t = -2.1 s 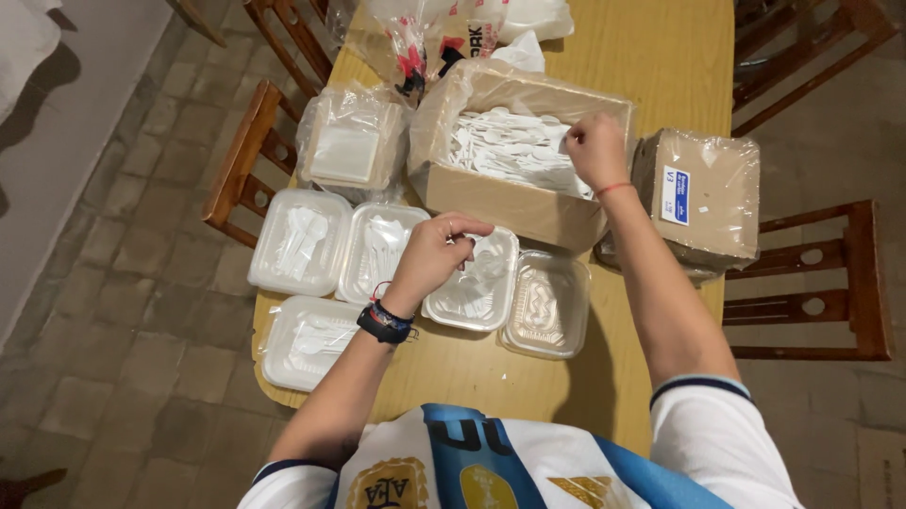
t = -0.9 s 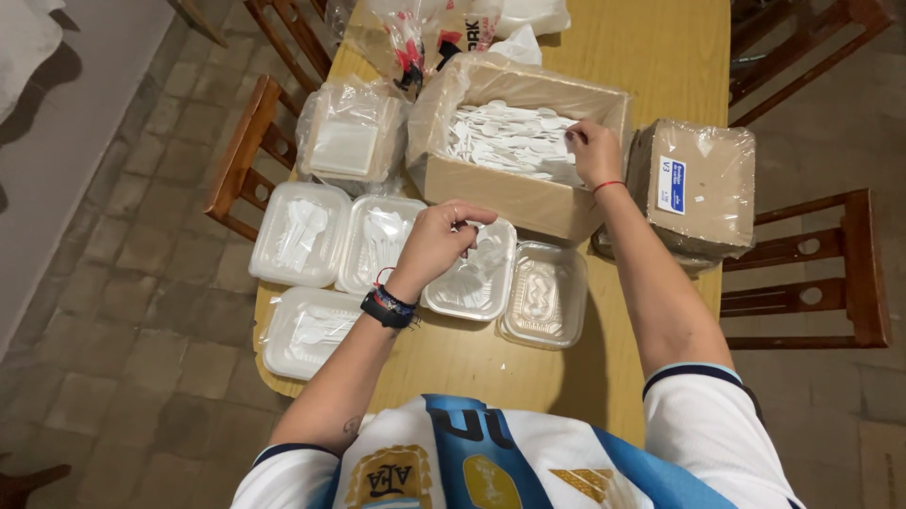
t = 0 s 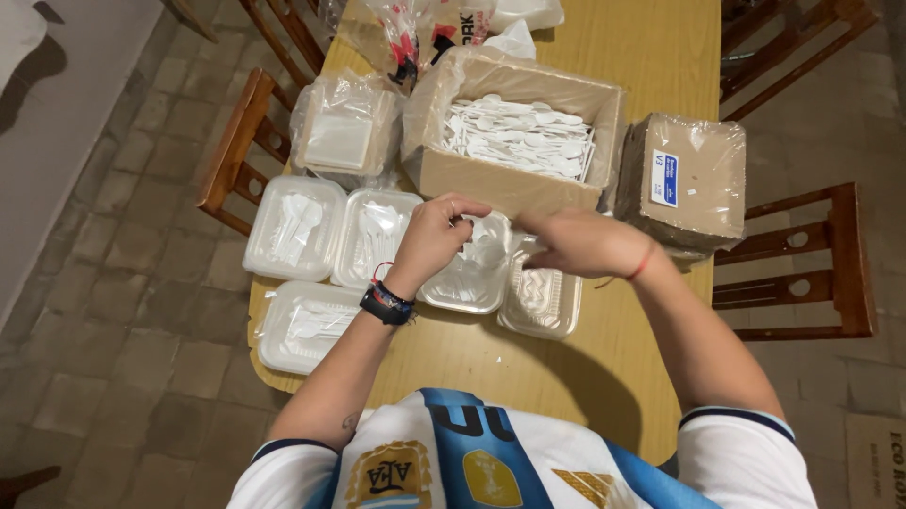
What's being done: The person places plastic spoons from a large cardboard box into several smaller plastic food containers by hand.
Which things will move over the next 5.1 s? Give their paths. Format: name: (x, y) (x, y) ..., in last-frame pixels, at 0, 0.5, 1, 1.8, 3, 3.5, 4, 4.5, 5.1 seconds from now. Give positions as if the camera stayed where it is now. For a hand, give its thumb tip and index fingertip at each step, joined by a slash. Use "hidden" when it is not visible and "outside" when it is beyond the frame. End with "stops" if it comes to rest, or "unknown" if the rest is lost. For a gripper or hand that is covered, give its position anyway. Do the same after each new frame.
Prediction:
small clear plastic bag of spoons: (477, 247) (477, 247) (479, 250) (472, 255) (483, 233) (480, 227) (468, 232) (472, 242) (465, 251)
white plastic spoon: (553, 163) (543, 194) (480, 228) (474, 244) hidden hidden hidden hidden hidden
white plastic spoon: hidden hidden hidden hidden hidden hidden (523, 148) (467, 223) (463, 237)
left hand: (464, 226)/(485, 212) (464, 224)/(485, 210) (465, 226)/(486, 211) (467, 226)/(487, 212) (467, 216)/(488, 204) (463, 213)/(483, 200) (450, 213)/(471, 200) (454, 219)/(472, 207) (454, 221)/(472, 208)
right hand: (531, 264)/(515, 232) (546, 192)/(535, 183) (497, 219)/(501, 214) (483, 244)/(480, 236) (519, 141)/(521, 139) (515, 138)/(514, 137) (558, 114)/(559, 109) (488, 205)/(488, 201) (472, 243)/(469, 234)

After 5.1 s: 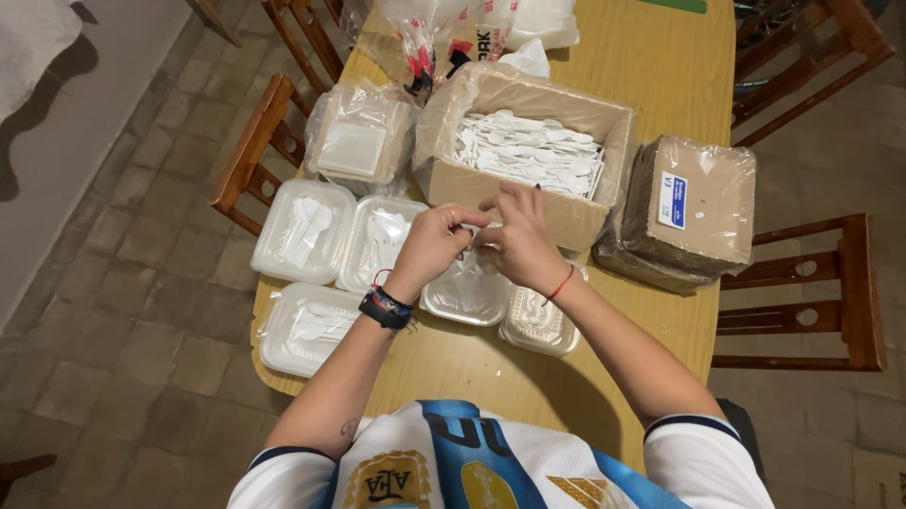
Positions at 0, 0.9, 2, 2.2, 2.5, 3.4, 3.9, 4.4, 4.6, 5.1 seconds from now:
small clear plastic bag of spoons: (474, 263) (481, 248) (477, 248) (479, 255) (482, 259) (479, 265) (475, 266) (478, 258) (478, 253) (481, 246)
white plastic spoon: hidden hidden (562, 121) (555, 189) (529, 209) (478, 246) (479, 243) hidden hidden hidden
right hand: (481, 255)/(478, 247) (534, 135)/(527, 134) (564, 123)/(560, 113) (587, 159)/(581, 144) (541, 200)/(547, 189) (485, 251)/(486, 239) (485, 265)/(490, 267) (518, 241)/(492, 243) (524, 136)/(524, 135) (508, 130)/(518, 127)

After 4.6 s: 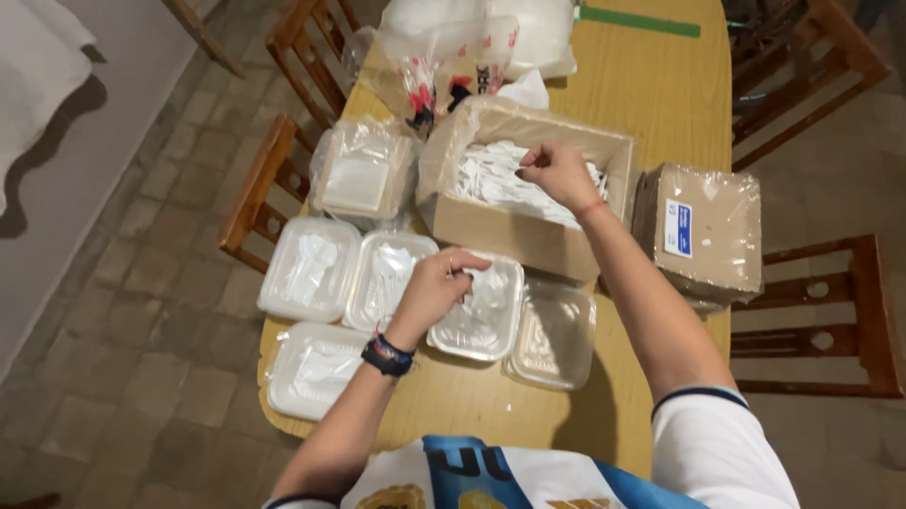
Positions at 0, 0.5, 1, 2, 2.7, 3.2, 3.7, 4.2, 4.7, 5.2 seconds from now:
small clear plastic bag of spoons: (483, 294) (485, 287) (482, 296) (484, 308) (479, 311) (479, 313) (482, 304) (485, 289) (488, 291) (491, 306)
white plastic spoon: hidden hidden (560, 184) (490, 286) (482, 291) hidden hidden hidden hidden hidden
white plastic spoon: hidden hidden hidden hidden hidden hidden hidden hidden (497, 153) (545, 210)
right hand: (524, 173)/(525, 172) (509, 163)/(518, 160) (571, 180)/(562, 177) (503, 280)/(506, 278) (502, 309)/(494, 309) (503, 309)/(501, 312) (507, 268)/(507, 266) (475, 163)/(491, 168) (510, 128)/(508, 131) (559, 222)/(547, 207)

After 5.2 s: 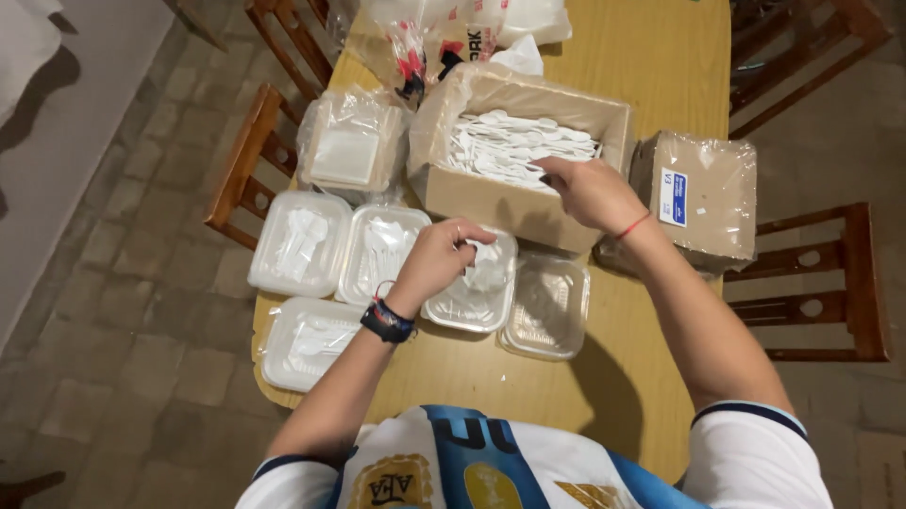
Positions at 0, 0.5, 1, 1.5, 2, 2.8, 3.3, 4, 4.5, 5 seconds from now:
small clear plastic bag of spoons: (484, 267) (486, 275) (484, 277) (484, 278) (481, 280) (480, 287) (480, 284) (480, 280) (490, 268) (490, 261)
white plastic spoon: (538, 173) (544, 240) (489, 261) (483, 259) (476, 260) hidden hidden hidden hidden hidden
right hand: (552, 184)/(540, 170) (555, 243)/(549, 235) (499, 263)/(498, 252) (503, 254)/(497, 245) (490, 264)/(485, 255) (487, 285)/(489, 280) (508, 296)/(478, 284) (501, 307)/(473, 284) (556, 143)/(556, 140) (548, 149)/(547, 147)

